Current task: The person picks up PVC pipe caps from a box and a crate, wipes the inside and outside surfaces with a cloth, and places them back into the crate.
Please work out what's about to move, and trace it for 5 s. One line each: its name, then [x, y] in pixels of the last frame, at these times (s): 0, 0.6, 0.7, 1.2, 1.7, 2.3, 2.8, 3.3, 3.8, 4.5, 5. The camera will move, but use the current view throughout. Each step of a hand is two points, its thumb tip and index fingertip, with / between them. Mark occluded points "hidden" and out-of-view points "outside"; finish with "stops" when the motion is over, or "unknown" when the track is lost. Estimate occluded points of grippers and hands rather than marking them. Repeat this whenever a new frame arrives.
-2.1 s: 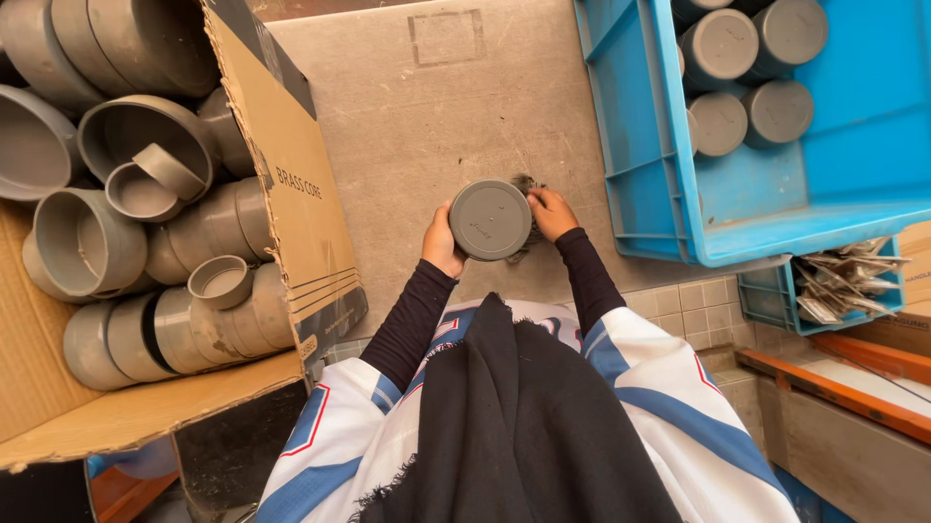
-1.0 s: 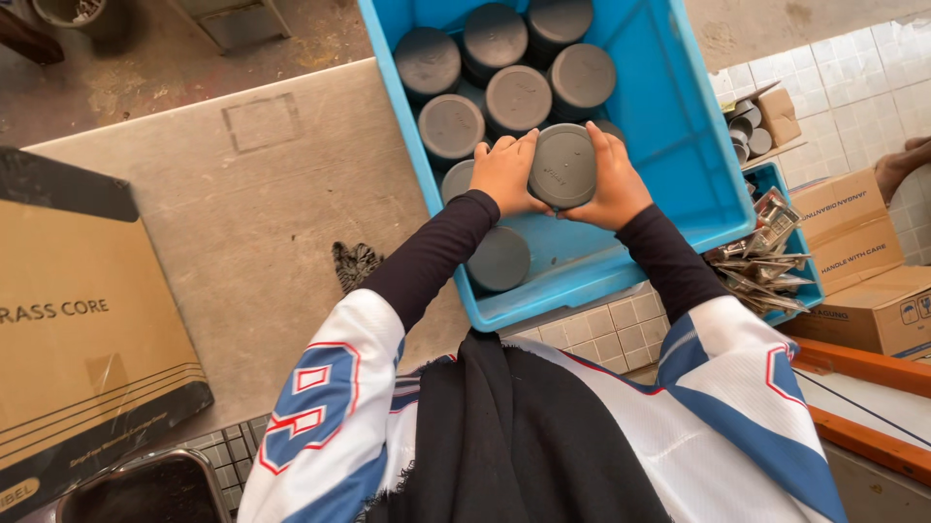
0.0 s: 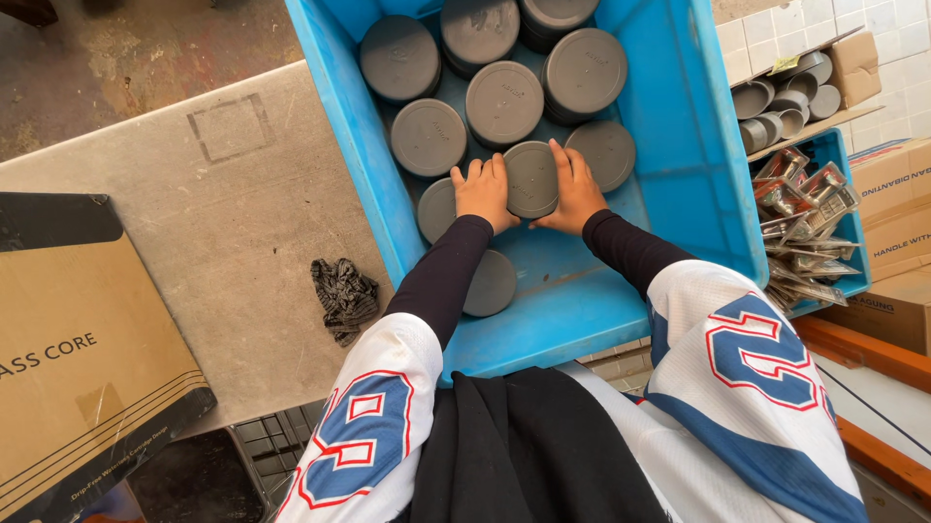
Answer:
gray PVC pipe cap: outside outside outside outside outside outside outside outside outside [5, 351] [265, 319]
left hand: [523, 231]/[502, 155] [516, 234]/[503, 134] [512, 224]/[496, 119] [357, 279]/[317, 235] outside outside outside outside outside [97, 400]/outside [295, 358]/[239, 297]
right hand: [523, 233]/[546, 133] [553, 246]/[552, 122] [567, 236]/[565, 118] [362, 278]/[355, 237] [56, 409]/[15, 383] outside outside outside outside [134, 361]/outside [298, 347]/[279, 271]

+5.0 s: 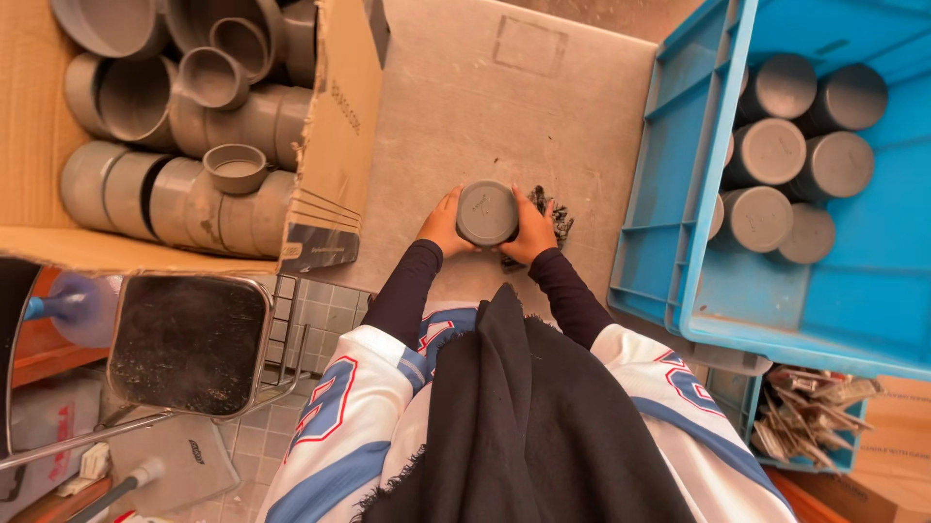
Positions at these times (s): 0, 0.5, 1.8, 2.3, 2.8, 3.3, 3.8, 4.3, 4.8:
gray PVC pipe cap: [486, 214] [495, 201] [501, 194] [491, 196] [532, 174] [538, 174] stops
dark striped cloth: [550, 221] [563, 235] [488, 241] [500, 201] [552, 208] [542, 206] [545, 187] [540, 199] [527, 183]
left hand: [490, 261]/[468, 183] [498, 253]/[478, 182] [501, 246]/[488, 180] [509, 247]/[487, 182] [501, 256]/[500, 199] [520, 232]/[535, 183] [509, 233]/[527, 189] [493, 228]/[525, 189] [492, 234]/[522, 194]
right hand: [483, 255]/[512, 183] [545, 248]/[551, 223] [492, 236]/[476, 208] [493, 171]/[490, 154] [515, 224]/[504, 210] [515, 206]/[514, 189] [513, 190]/[505, 167] [513, 200]/[510, 170] [506, 180]/[501, 155]

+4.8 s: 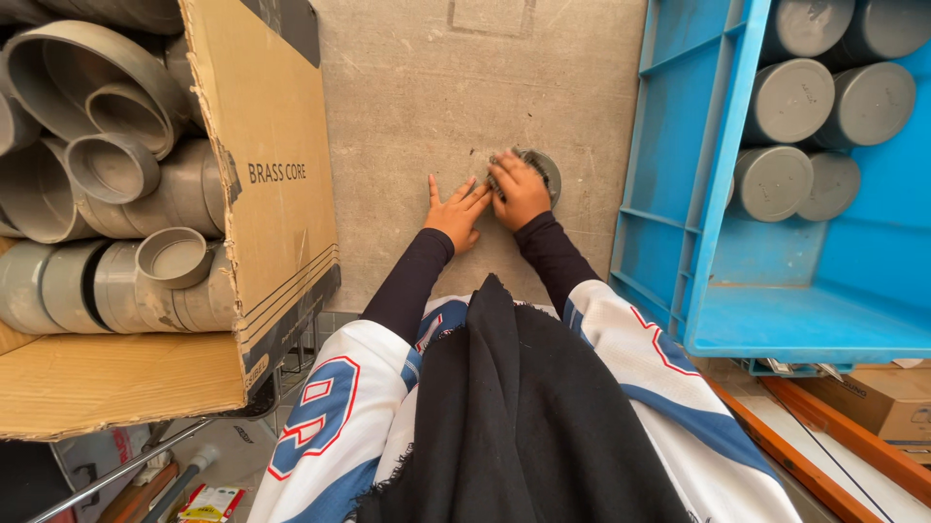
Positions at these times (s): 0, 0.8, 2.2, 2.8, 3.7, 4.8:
gray PVC pipe cap: [528, 182] [529, 186] [529, 185] [498, 216] [480, 226] [465, 227]
dark striped cloth: [512, 169] [527, 208] [574, 190] [531, 222] [528, 243] [505, 214]
left hand: [479, 236]/[507, 189] [472, 224]/[509, 187] [542, 235]/[522, 143] [491, 217]/[485, 203] [459, 229]/[449, 226] [461, 238]/[444, 244]
right hand: [486, 183]/[476, 158] [485, 226]/[484, 190] [584, 153]/[596, 160] [565, 222]/[533, 192] [515, 255]/[525, 217] [477, 251]/[507, 211]

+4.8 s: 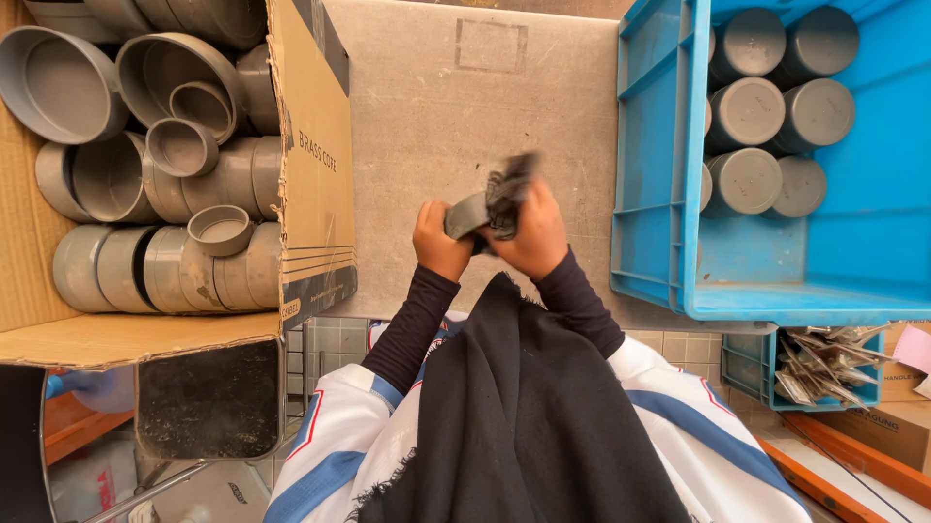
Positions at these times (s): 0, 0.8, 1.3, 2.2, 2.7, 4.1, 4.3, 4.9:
gray PVC pipe cap: [473, 216] [461, 212] [470, 200] [485, 211] [479, 195] [457, 216] [474, 224] [474, 217]
dark striped cloth: [508, 195] [527, 183] [496, 215] [526, 176] [489, 225] [546, 171] [500, 174] [475, 224]
left hand: [469, 228]/[455, 231] [452, 211]/[437, 227] [451, 210]/[438, 216] [496, 213]/[482, 185] [479, 198]/[450, 178] [407, 204]/[447, 183] [426, 203]/[475, 189] [427, 196]/[474, 172]
right hand: [484, 233]/[510, 189] [513, 178]/[572, 158] [483, 215]/[497, 208] [506, 197]/[506, 172] [476, 218]/[477, 223] [539, 157]/[539, 152] [487, 187]/[515, 170] [505, 235]/[492, 231]

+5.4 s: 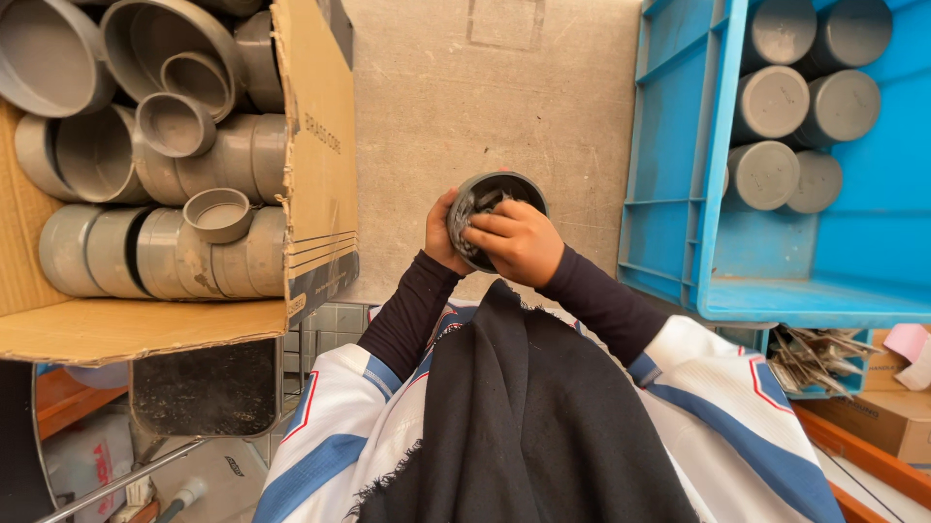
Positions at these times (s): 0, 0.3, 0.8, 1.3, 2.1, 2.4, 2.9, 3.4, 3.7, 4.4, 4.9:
gray PVC pipe cap: [496, 218] [483, 206] [480, 218] [510, 211] [488, 227] [495, 212] [492, 209] [468, 224] [469, 182] [735, 202] [917, 198]
dark striped cloth: [477, 215] [494, 201] [494, 222] [558, 223] [502, 164] [449, 192] [482, 230] [502, 172] [502, 243] [492, 213] [492, 213]
left hand: [457, 195]/[504, 185] [456, 187]/[482, 171] [458, 193]/[481, 178] [443, 178]/[508, 188] [445, 207]/[475, 210] [415, 182]/[463, 177] [432, 194]/[474, 198] [425, 198]/[444, 209] [419, 170]/[441, 174] [678, 282]/[671, 152] [829, 258]/[912, 143]
right hand: [480, 245]/[463, 241] [505, 219]/[511, 219] [497, 199]/[499, 191] [522, 268]/[527, 220] [498, 162]/[501, 159] [440, 213]/[447, 200] [466, 256]/[474, 235] [497, 161]/[509, 169] [523, 173]/[501, 180] [657, 260]/[817, 180] [827, 234]/outside

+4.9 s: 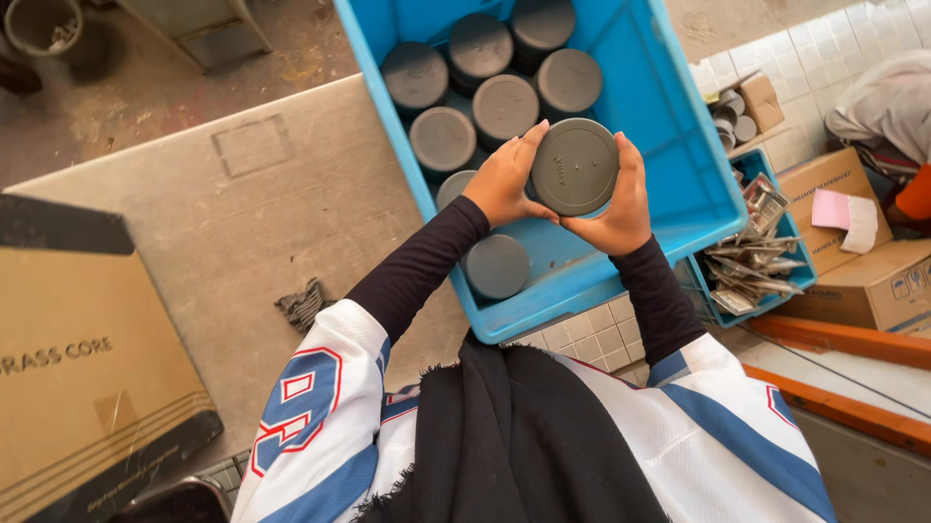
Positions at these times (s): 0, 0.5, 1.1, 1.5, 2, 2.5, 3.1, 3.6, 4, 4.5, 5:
gray PVC pipe cap: [575, 167] [625, 132] [622, 126] [614, 130] [617, 129] [590, 143] hidden hidden hidden hidden hidden
left hand: [571, 236]/[560, 117] [622, 184]/[618, 94] [612, 177]/[608, 99] [603, 179]/[598, 108] [608, 184]/[598, 104] [499, 183]/[432, 107] [58, 437]/outside outside outside outside outside
right hand: [561, 214]/[624, 139] [595, 182]/[627, 130] [596, 173]/[626, 121] [599, 180]/[620, 132] [595, 183]/[624, 116] [480, 164]/[497, 105] [161, 300]/[138, 269] outside outside outside outside

